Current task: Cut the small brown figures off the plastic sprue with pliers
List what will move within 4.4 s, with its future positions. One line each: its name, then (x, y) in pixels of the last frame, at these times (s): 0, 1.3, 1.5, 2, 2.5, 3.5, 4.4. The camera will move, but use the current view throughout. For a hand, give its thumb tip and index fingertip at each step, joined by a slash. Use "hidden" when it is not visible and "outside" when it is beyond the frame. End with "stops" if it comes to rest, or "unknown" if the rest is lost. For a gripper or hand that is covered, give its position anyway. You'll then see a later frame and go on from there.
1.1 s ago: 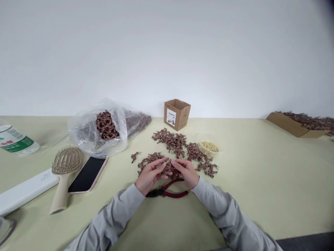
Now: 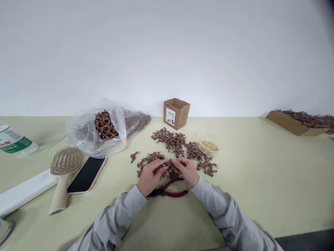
tiny gold bead: hidden hidden hidden (205, 137) (201, 138) (170, 161) (169, 162)
right hand: (174, 161)/(174, 167) (204, 138)/(203, 136) (202, 141)/(202, 139) (206, 138)/(206, 136) (201, 138)/(200, 139) (172, 162)/(171, 163) (171, 162)/(169, 164)

